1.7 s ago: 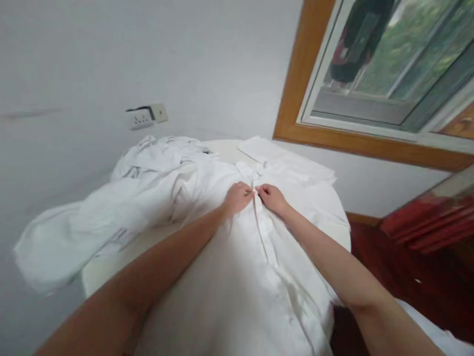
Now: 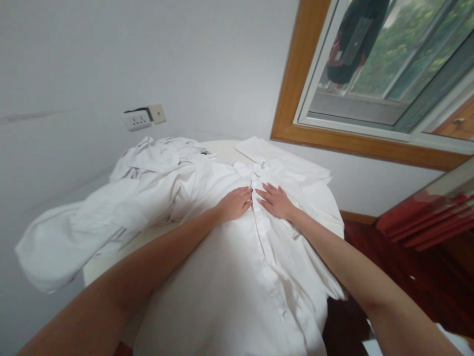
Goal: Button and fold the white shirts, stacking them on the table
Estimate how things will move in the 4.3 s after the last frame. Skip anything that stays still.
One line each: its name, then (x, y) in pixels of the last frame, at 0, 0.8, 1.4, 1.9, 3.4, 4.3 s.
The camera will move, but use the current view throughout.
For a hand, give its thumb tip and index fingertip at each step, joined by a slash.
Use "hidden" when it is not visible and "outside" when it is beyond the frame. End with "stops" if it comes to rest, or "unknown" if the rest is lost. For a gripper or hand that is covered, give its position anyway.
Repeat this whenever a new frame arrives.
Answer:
white button-up shirt: (250, 255) (243, 242) (243, 232) (245, 233) (246, 240) (248, 241)
left hand: (250, 202)/(254, 194) (244, 193)/(243, 181) (243, 186)/(241, 176) (241, 196)/(242, 188) (241, 201)/(249, 197) (251, 204)/(250, 202)
right hand: (259, 201)/(256, 190) (252, 192)/(249, 183) (247, 179)/(244, 173) (261, 177)/(256, 176) (253, 205)/(255, 205) (262, 195)/(260, 194)

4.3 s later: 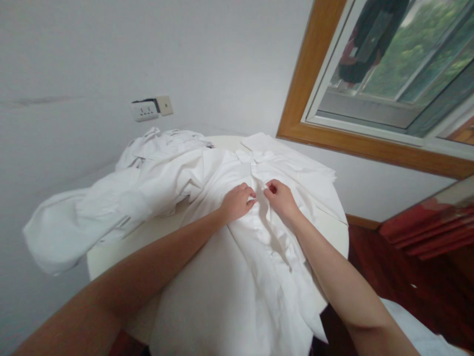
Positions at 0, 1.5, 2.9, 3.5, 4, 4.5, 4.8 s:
right hand: (267, 192)/(264, 191) (260, 198)/(256, 199) (256, 201)/(254, 198) (258, 201)/(251, 197) (257, 201)/(249, 198) (253, 195)/(253, 197) (256, 193)/(255, 199)

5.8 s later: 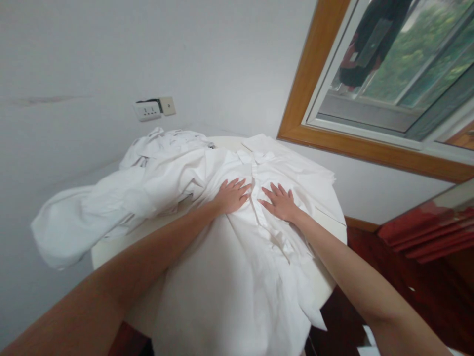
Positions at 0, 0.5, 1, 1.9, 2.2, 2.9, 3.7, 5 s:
white button-up shirt: (249, 235) (247, 225) (244, 224) (248, 227) (249, 221) (251, 226) stops
left hand: (247, 195)/(252, 186) (247, 189)/(250, 181) (245, 192)/(250, 186) (250, 206)/(251, 192) (250, 200)/(251, 186) (258, 212)/(255, 206) (259, 210)/(257, 210) (254, 206)/(253, 210)
right hand: (260, 201)/(262, 189) (263, 189)/(263, 185) (253, 186)/(250, 182) (267, 197)/(266, 189) (266, 199)/(265, 188) (262, 202)/(262, 202) (262, 213)/(263, 210) (262, 213)/(258, 212)

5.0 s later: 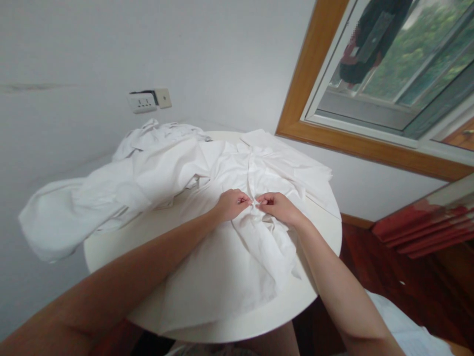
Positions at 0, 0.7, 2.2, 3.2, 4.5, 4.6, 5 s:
white button-up shirt: (247, 220) (246, 220) (244, 222) (245, 221) (250, 209) (250, 204) (247, 191)
left hand: (250, 201)/(249, 205) (248, 198)/(247, 207) (247, 197)/(246, 201) (248, 201)/(246, 201) (251, 213)/(240, 208) (244, 209)/(238, 207) (234, 186)/(236, 183)
right hand: (257, 208)/(254, 207) (253, 204)/(253, 204) (253, 197)/(254, 206) (251, 195)/(255, 205) (276, 182)/(277, 182) (274, 179)/(279, 183) (269, 174)/(273, 174)

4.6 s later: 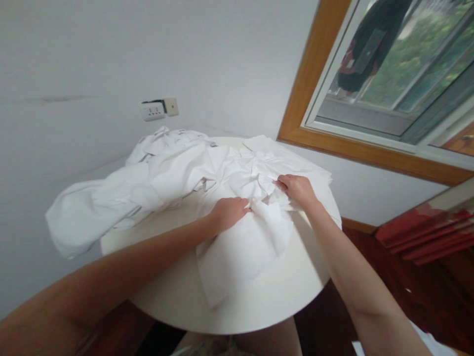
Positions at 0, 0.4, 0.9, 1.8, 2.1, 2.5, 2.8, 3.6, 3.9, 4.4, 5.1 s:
white button-up shirt: (253, 206) (250, 193) stops
left hand: (248, 211)/(242, 208) (238, 189)/(240, 185) (243, 184)/(251, 187) (255, 205)/(257, 204) (254, 203)/(253, 205) (256, 201)/(253, 204) (257, 201)/(255, 203) (255, 202)/(255, 205) (254, 203)/(253, 207) (253, 199)/(252, 206) (250, 198)/(250, 204)
right hand: (276, 182)/(281, 186) (271, 177)/(275, 178) (270, 180)/(274, 194) (264, 203)/(269, 204) (259, 201)/(259, 199) (259, 200)/(259, 199) (259, 202)/(258, 200) (259, 202)/(258, 201) (258, 203)/(257, 202) (259, 201)/(255, 200) (256, 198)/(255, 200)

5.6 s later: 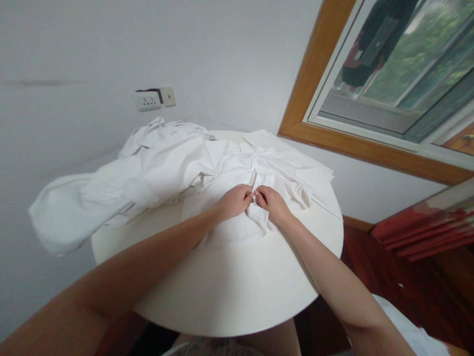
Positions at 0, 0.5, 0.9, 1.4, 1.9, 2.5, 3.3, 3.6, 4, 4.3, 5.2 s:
white button-up shirt: (250, 188) (251, 187) (250, 186) (256, 184) (259, 186) (258, 196) (256, 220) (254, 230) (252, 227) (252, 231) (254, 238)
left hand: (252, 194)/(252, 200) (251, 194)/(252, 199) (254, 191)/(251, 196) (246, 175)/(245, 181) (256, 192)/(260, 189) (228, 234)/(238, 231) (245, 281)/(265, 257) (244, 330)/(268, 303) (241, 224)/(247, 213) (227, 230)/(231, 209) (240, 259)/(246, 231)
right hand: (257, 195)/(257, 200) (256, 190)/(258, 199) (258, 189)/(254, 194) (294, 192)/(305, 202) (308, 172)/(311, 181) (327, 175)/(325, 172) (271, 250)/(282, 258) (264, 270)/(273, 280) (278, 212)/(274, 200) (289, 216)/(286, 201) (275, 239)/(274, 219)

